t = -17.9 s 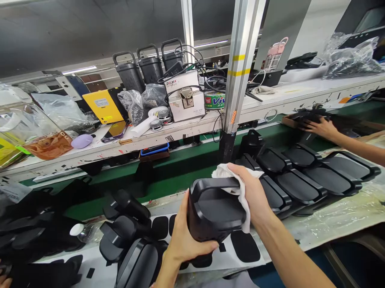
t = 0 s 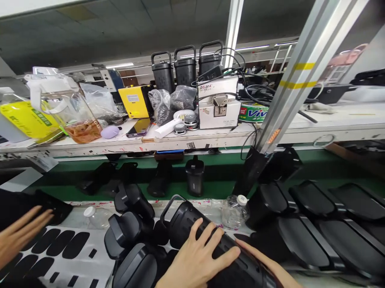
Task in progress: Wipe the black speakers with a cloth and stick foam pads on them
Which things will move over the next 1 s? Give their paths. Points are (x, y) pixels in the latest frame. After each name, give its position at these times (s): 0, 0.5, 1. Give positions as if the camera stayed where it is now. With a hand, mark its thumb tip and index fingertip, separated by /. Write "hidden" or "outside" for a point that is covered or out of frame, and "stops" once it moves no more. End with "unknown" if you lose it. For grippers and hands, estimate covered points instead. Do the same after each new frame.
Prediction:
black portable speaker with handle: (214, 250) (224, 183) (213, 166)
right hand: outside/(238, 241) (238, 206)/(234, 194) (214, 169)/(217, 172)

